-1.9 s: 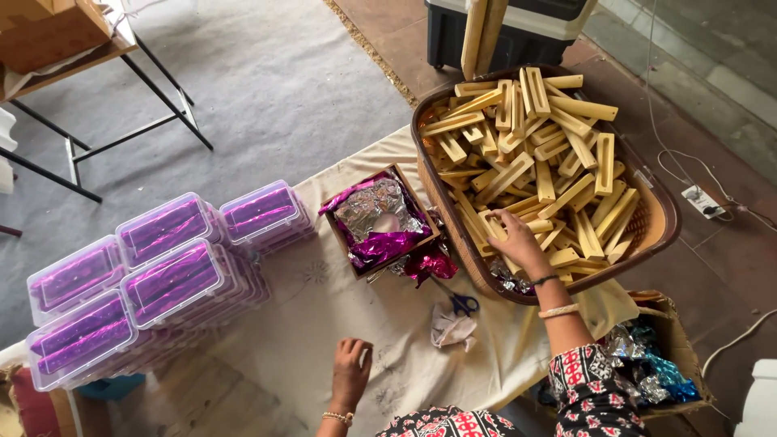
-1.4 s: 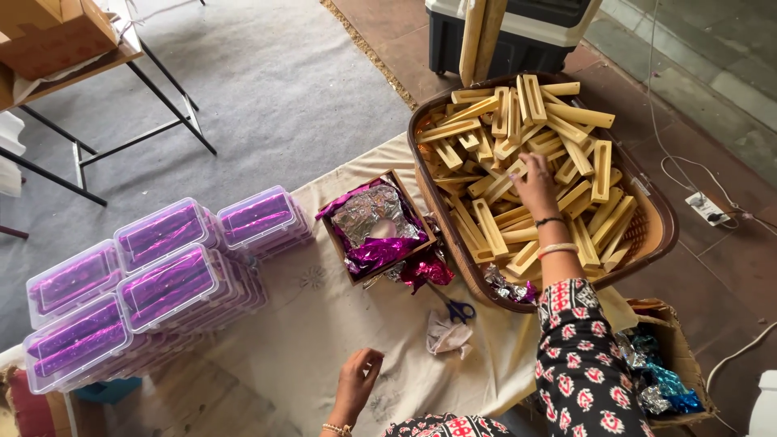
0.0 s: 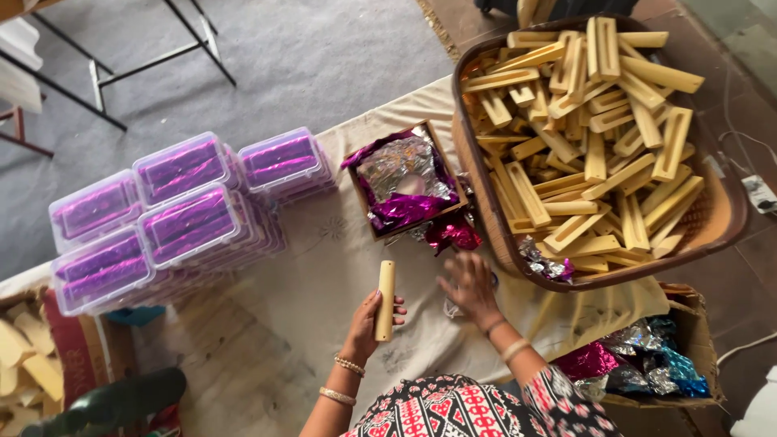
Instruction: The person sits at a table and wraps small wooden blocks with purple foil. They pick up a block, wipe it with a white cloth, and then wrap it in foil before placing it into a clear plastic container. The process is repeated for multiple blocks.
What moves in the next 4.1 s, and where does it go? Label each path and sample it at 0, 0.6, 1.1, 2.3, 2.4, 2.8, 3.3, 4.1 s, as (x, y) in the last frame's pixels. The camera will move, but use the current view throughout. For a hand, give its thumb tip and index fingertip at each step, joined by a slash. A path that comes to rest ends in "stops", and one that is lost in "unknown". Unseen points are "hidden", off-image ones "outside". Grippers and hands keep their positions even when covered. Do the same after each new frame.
white wiping cloth: (459, 303) (402, 264) (413, 274) (469, 318) (469, 321) (469, 321) (472, 320) (375, 353)
grooved wooden block: (385, 300) (398, 311) (408, 301) (377, 327) stops
grooved wooden block: hidden hidden hidden hidden hidden (475, 118) (496, 159) (367, 350)
left hand: (378, 292)/(393, 291) (390, 293)/(403, 294) (413, 312)/(405, 291) (403, 234)/(405, 227) (438, 198)/(439, 190) (473, 137)/(498, 120) (489, 198)/(491, 191) (375, 364)/(361, 347)
right hand: (440, 281)/(449, 264) (412, 285)/(399, 269) (422, 288)/(412, 278) (473, 326)/(471, 320) (473, 326)/(471, 320) (474, 329)/(472, 322) (476, 326)/(473, 319) (380, 372)/(379, 357)

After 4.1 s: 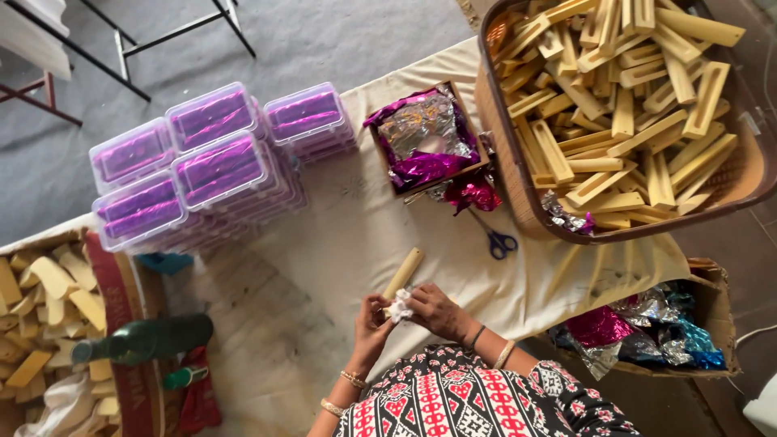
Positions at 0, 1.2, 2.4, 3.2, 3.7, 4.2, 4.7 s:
white wiping cloth: (399, 306) (501, 210) (510, 235) stops
grooved wooden block: (403, 273) (403, 273) (406, 283) (387, 281) (372, 273) (381, 274) (381, 274)
grooved wooden block: (391, 303) (393, 276) (411, 270) (390, 275) (370, 269) (377, 270) (377, 270)
left hand: (399, 317)/(386, 301) (367, 291)/(367, 291) (407, 295)/(407, 291) (391, 307)/(384, 286) (362, 295)/(353, 267) (393, 199)/(393, 193) (407, 138)/(409, 131)
right hand: (405, 321)/(404, 307) (471, 242)/(478, 214) (406, 286)/(404, 281) (399, 292)/(398, 282) (452, 264)/(450, 255) (456, 170)/(456, 169) (436, 181)/(444, 150)

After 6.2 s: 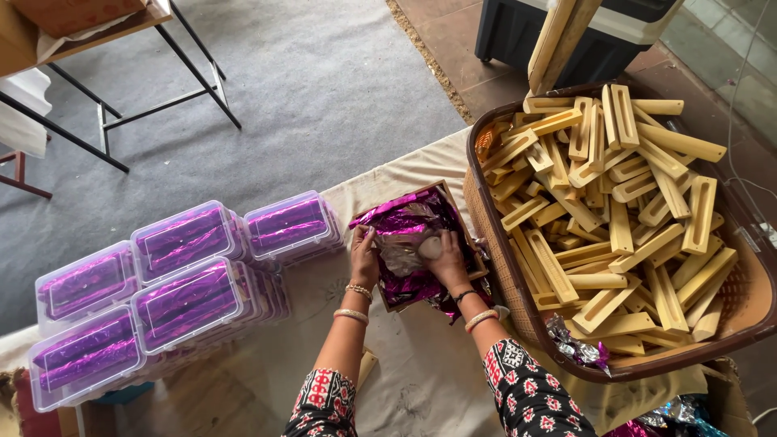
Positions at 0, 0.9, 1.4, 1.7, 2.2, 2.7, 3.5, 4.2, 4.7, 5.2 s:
grooved wooden block: (367, 368) (367, 368) (367, 368) (367, 368) (367, 368) (367, 368) (360, 342) (330, 418) (349, 383) (354, 387)
grooved wooden block: (364, 362) (364, 362) (364, 362) (364, 362) (364, 362) (364, 362) (360, 334) (331, 408) (350, 377) (355, 380)
purple foil sheet: (395, 221) (325, 312) (351, 376) (347, 424) outside (374, 429) (368, 423) (367, 405) (359, 416) (360, 420)
left hand: (373, 228)/(371, 232) (320, 255)/(328, 256) (347, 323)/(339, 321) (347, 363)/(337, 363) (320, 405)/(312, 406) outside/(370, 420) outside/(379, 401) (372, 425)/(374, 407) (347, 423)/(341, 408) (336, 403)/(328, 388)
right hand: (422, 256)/(437, 232) (422, 265)/(433, 235) (360, 377)/(369, 326) (379, 370)/(378, 350) (388, 401)/(378, 387) (384, 382)/(382, 379) (371, 357)/(370, 335) (354, 416)/(339, 402) (374, 382)/(357, 366) (372, 392)/(361, 375)

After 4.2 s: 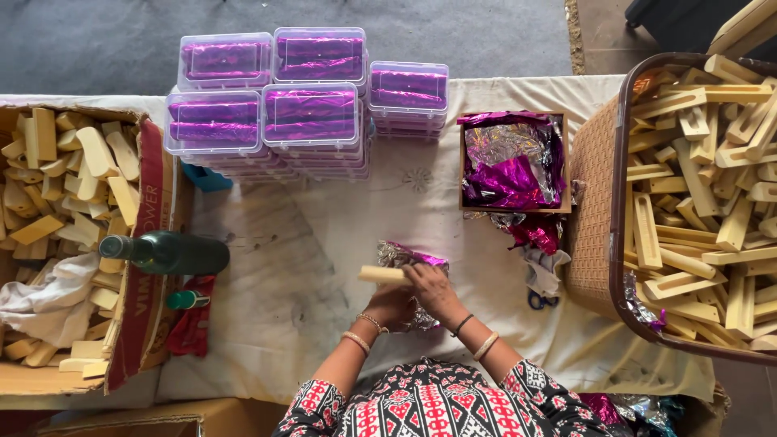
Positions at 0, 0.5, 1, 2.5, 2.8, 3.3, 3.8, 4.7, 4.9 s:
grooved wooden block: (388, 278) (407, 262) (414, 265) (420, 274) hidden hidden hidden hidden hidden
grooved wooden block: (388, 273) (407, 258) (414, 261) (420, 270) hidden hidden hidden hidden hidden
left hand: (413, 303)/(417, 291) (398, 289)/(399, 275) (396, 269)/(394, 254) (395, 281)/(402, 278) (394, 282)/(401, 280) (400, 283)/(398, 277) (392, 275)/(394, 269) stops
right hand: (412, 284)/(405, 267) (430, 268)/(423, 249) (430, 274)/(427, 255) (437, 277)/(435, 251) (444, 276)/(442, 274) (447, 272)/(447, 266) (447, 274)/(449, 270) (443, 272)/(447, 269) (441, 272)/(444, 265)

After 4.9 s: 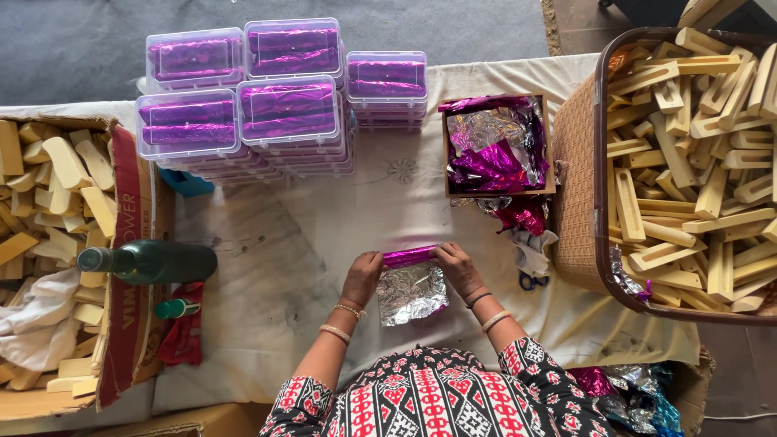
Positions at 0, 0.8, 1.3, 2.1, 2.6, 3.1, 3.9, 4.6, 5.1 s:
purple foil sheet: (410, 284) (410, 283) (408, 279) (397, 248) (400, 247) (403, 243) (406, 249) (408, 252) (410, 255)
right hand: (431, 261)/(434, 254) (450, 264)/(439, 250) (435, 276)/(429, 270) (417, 237)/(426, 236) (424, 241)/(424, 234) (426, 241)/(429, 233) (426, 250)/(435, 246) (431, 252)/(438, 246) (433, 253)/(444, 252)

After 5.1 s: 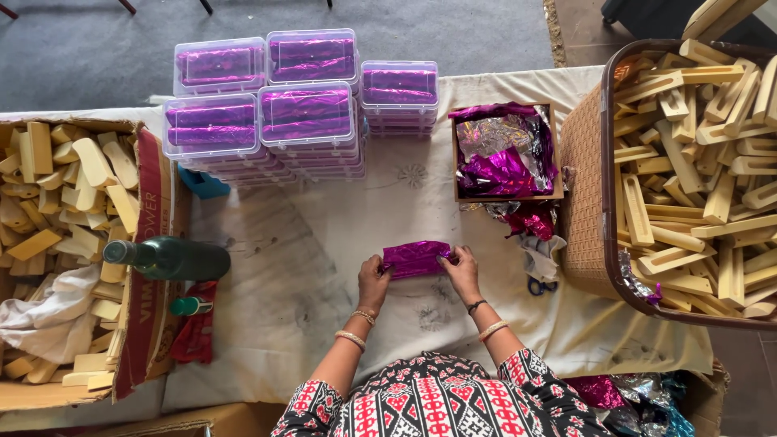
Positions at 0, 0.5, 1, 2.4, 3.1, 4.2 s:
purple foil sheet: (416, 260) (415, 261) (413, 261) (414, 266) (434, 286) (425, 268)
left hand: (392, 268)/(382, 267) (389, 264)/(386, 260) (390, 269)/(397, 264) (407, 279)/(409, 259) (421, 301)/(416, 287) (423, 282)/(416, 275)
right hand: (439, 258)/(450, 258) (439, 256)/(448, 257) (437, 255)/(448, 251) (432, 277)/(434, 257) (444, 287)/(440, 272) (446, 262)/(445, 258)

